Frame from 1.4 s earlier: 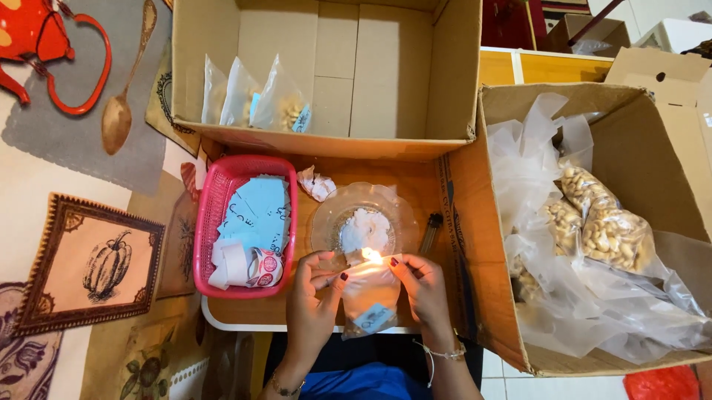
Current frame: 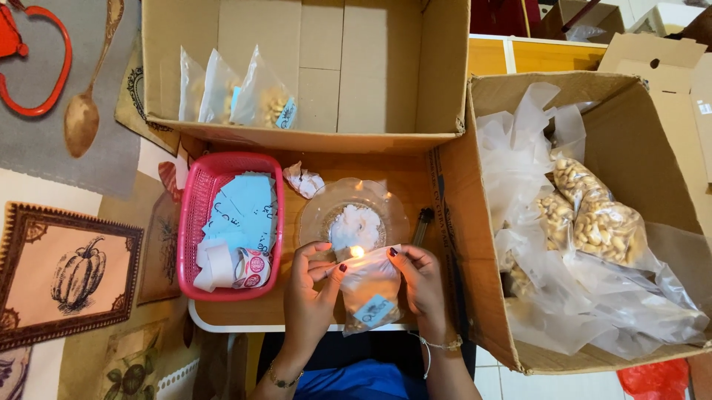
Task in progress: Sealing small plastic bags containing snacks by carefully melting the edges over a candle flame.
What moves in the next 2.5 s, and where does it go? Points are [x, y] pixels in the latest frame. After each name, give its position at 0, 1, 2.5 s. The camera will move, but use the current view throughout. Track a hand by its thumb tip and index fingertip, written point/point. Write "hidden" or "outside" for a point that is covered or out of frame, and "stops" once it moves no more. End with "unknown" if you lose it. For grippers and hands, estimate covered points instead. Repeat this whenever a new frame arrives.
small clear snack bag with blue label: [370, 291] [361, 296] [356, 308]
left hand: [342, 266]/[328, 250] [329, 272]/[317, 254] [343, 304]/[337, 308]
right hand: [392, 255]/[391, 252] [381, 256]/[378, 253] [379, 288]/[373, 286]

